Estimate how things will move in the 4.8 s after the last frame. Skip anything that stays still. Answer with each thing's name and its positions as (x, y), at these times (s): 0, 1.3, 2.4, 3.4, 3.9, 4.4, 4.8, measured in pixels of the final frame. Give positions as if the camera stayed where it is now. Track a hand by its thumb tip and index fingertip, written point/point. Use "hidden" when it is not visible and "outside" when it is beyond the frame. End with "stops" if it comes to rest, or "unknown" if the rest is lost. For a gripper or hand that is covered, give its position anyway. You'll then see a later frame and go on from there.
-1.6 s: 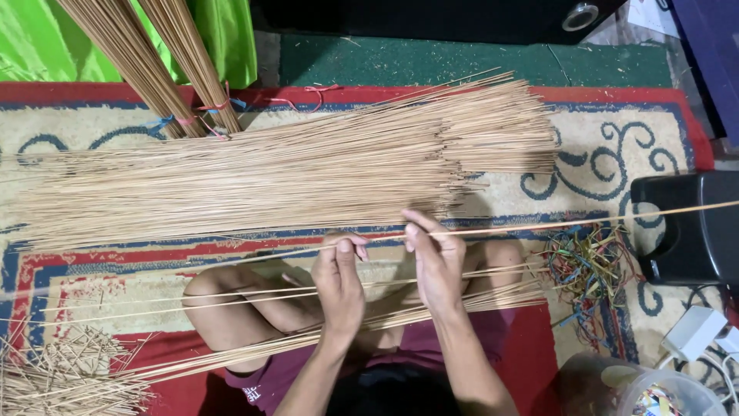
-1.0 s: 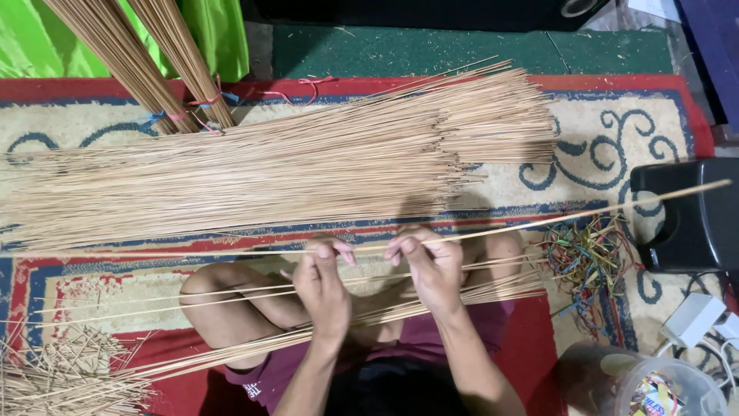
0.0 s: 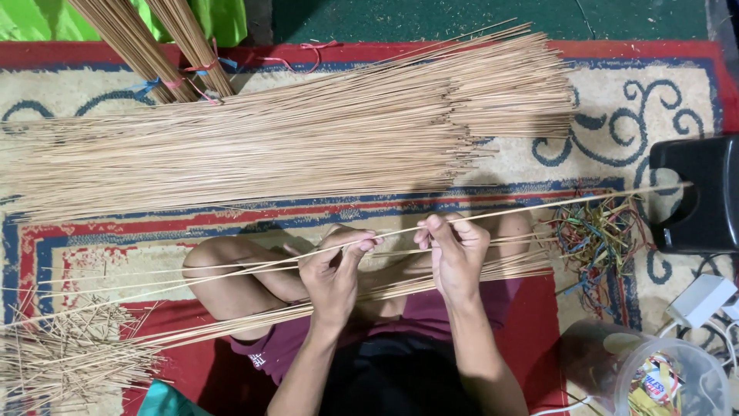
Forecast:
long thin bamboo stick: (335, 247) (340, 233) (281, 242) (246, 257) (240, 239) (238, 253) (243, 265)
left hand: (374, 239)/(375, 236) (333, 227)/(354, 232) (361, 230)/(377, 231) (363, 235)/(379, 236) (344, 230)/(364, 233) (348, 235)/(366, 240) (356, 232)/(372, 241)
right hand: (433, 218)/(426, 226) (445, 225)/(426, 227) (409, 232)/(398, 234) (432, 228)/(422, 232) (447, 231)/(427, 225) (460, 230)/(446, 224) (459, 220)/(441, 231)

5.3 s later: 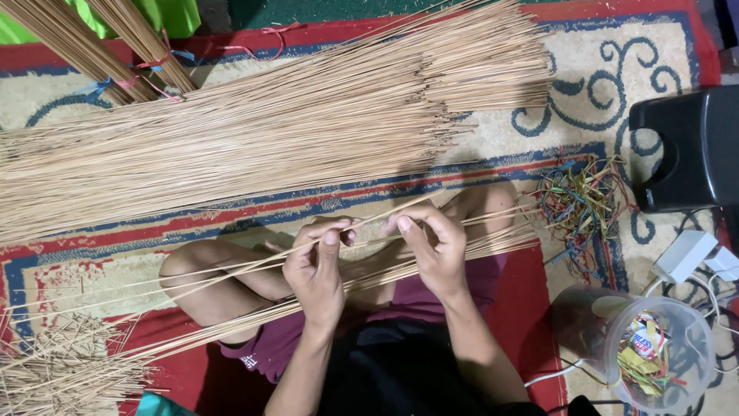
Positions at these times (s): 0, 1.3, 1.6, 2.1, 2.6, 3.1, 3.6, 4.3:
long thin bamboo stick: (208, 281) (211, 264) (208, 269) (207, 281) (211, 290) (209, 293) (221, 258) (281, 189)
left hand: (332, 227)/(348, 224) (333, 228)/(349, 225) (337, 230)/(352, 226) (344, 230)/(357, 225) (348, 232)/(360, 228) (346, 231)/(359, 224) (357, 232)/(361, 217) (284, 235)/(290, 236)
right hand: (398, 216)/(387, 221) (395, 221)/(385, 232) (392, 225)/(386, 231) (384, 253)/(381, 255) (412, 202)/(397, 216) (395, 224)/(390, 236) (432, 195)/(420, 197) (540, 175)/(522, 177)

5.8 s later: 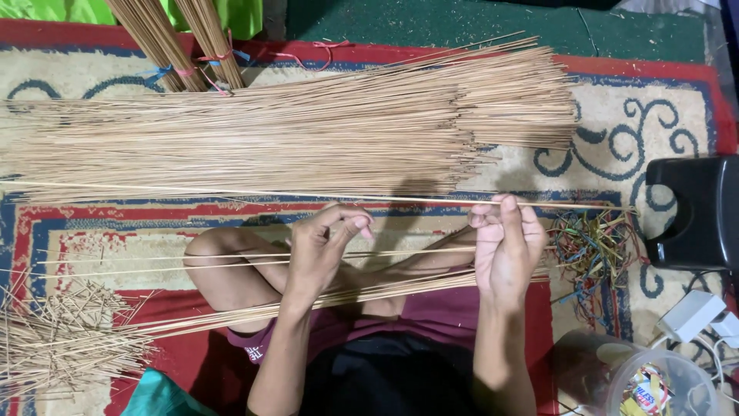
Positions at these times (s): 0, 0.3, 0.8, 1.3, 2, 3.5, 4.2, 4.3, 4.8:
long thin bamboo stick: (300, 194) (298, 200) (290, 229) (303, 224) (299, 186) (288, 218) (275, 216) (274, 217) (244, 213)
left hand: (365, 220)/(373, 223) (374, 222)/(369, 187) (392, 226)/(392, 221) (392, 227)/(386, 218) (345, 214)/(334, 165) (315, 214)/(328, 213) (286, 212)/(300, 206) (285, 212)/(298, 205) (295, 214)/(312, 207)
right hand: (513, 200)/(500, 197) (499, 201)/(487, 200) (471, 211)/(465, 215) (470, 215)/(460, 216) (493, 202)/(482, 201) (432, 213)/(427, 219) (531, 204)/(500, 206) (536, 205)/(502, 210) (437, 219)/(438, 205)

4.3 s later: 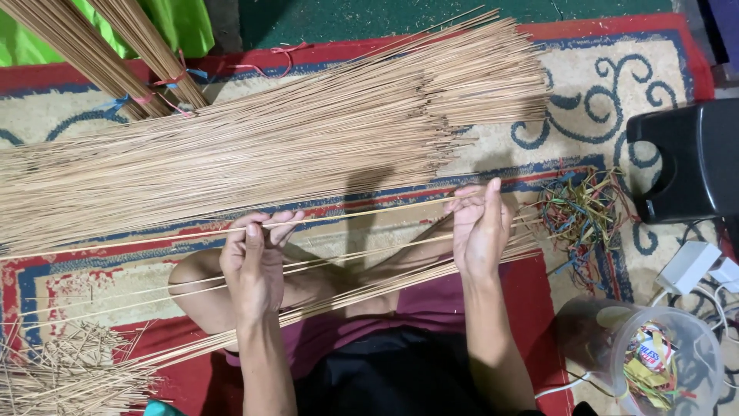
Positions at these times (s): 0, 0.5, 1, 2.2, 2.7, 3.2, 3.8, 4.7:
long thin bamboo stick: (237, 230) (207, 231) (321, 144) hidden hidden hidden hidden hidden
small bunch of thin bamboo sticks: (277, 269) (277, 269) (277, 269) (263, 265) (262, 270) (271, 266) (260, 273) (240, 282)
left hand: (249, 224)/(262, 214) (258, 224)/(276, 214) (262, 182)/(263, 185) (319, 273)/(320, 262) (310, 267)/(310, 276) (306, 268)/(310, 272) (310, 273)/(313, 282) (314, 208)/(312, 202)
right hand: (502, 183)/(469, 192) (406, 210)/(405, 195) (438, 176)/(438, 179) (431, 225)/(433, 221) (437, 233)/(435, 229) (522, 185)/(517, 201) (515, 196)/(513, 207) (357, 135)/(354, 130)

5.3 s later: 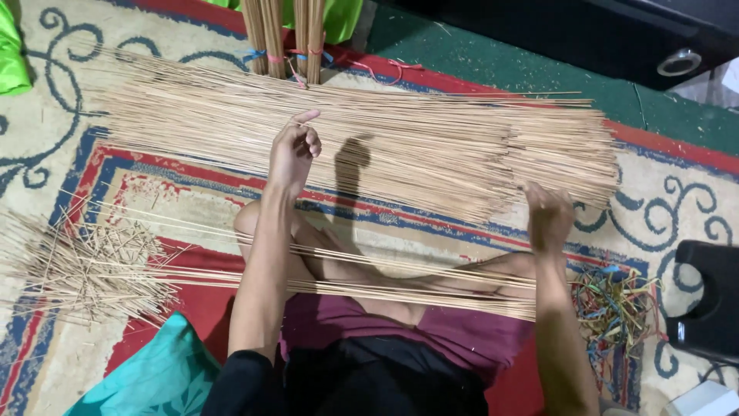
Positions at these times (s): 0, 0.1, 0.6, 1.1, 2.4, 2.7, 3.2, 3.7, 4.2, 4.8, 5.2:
long thin bamboo stick: hidden hidden (518, 233) (622, 260) (627, 269) (621, 269) (622, 257) (624, 260) (622, 257) (611, 287) (564, 261)
left hand: (304, 125)/(316, 112) (281, 122)/(302, 124) (341, 199)/(366, 200) (415, 240)/(435, 245) (406, 268)/(412, 264) (397, 262)/(404, 264) (405, 269)/(413, 268) (407, 263)/(409, 260) (395, 263)/(412, 265) (415, 265)/(432, 266) (435, 273)/(441, 273)
right hand: (530, 184)/(524, 195) (539, 186)/(542, 184) (492, 218)/(485, 213) (482, 238)/(470, 240) (506, 265)/(489, 269) (499, 261)/(480, 268) (493, 260)/(480, 268) (498, 260)/(483, 266) (479, 267)/(465, 274) (478, 269)/(468, 254) (480, 263)/(472, 252)

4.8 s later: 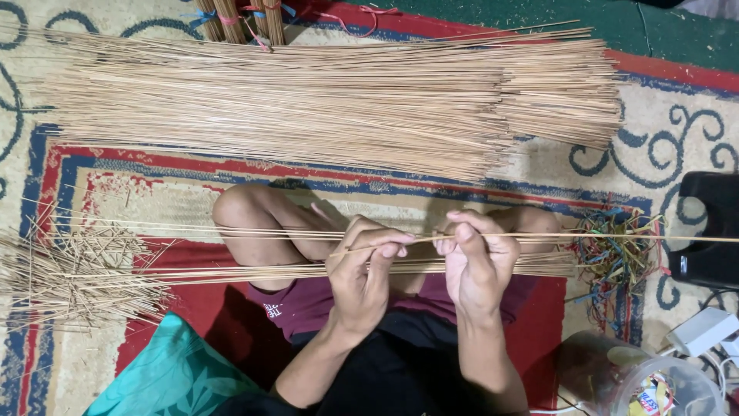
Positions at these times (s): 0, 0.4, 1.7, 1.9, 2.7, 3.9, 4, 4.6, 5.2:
long thin bamboo stick: (612, 236) (558, 211) (631, 211) (631, 221) (634, 202) (628, 263) (627, 285) (617, 259) (590, 231)
left hand: (391, 239)/(411, 237) (415, 244)/(422, 243) (392, 241)/(403, 241) (393, 240)/(395, 239) (404, 243)/(410, 246) (390, 237)/(396, 240) (387, 241)/(394, 242) (402, 242)/(395, 244) (397, 242)/(399, 244)
right hand: (465, 229)/(454, 214) (467, 222)/(458, 211) (433, 245)/(434, 236) (437, 244)/(440, 238) (411, 246)/(412, 249) (396, 250)/(394, 264) (410, 251)/(401, 258) (433, 246)/(416, 246) (436, 239)/(416, 243)

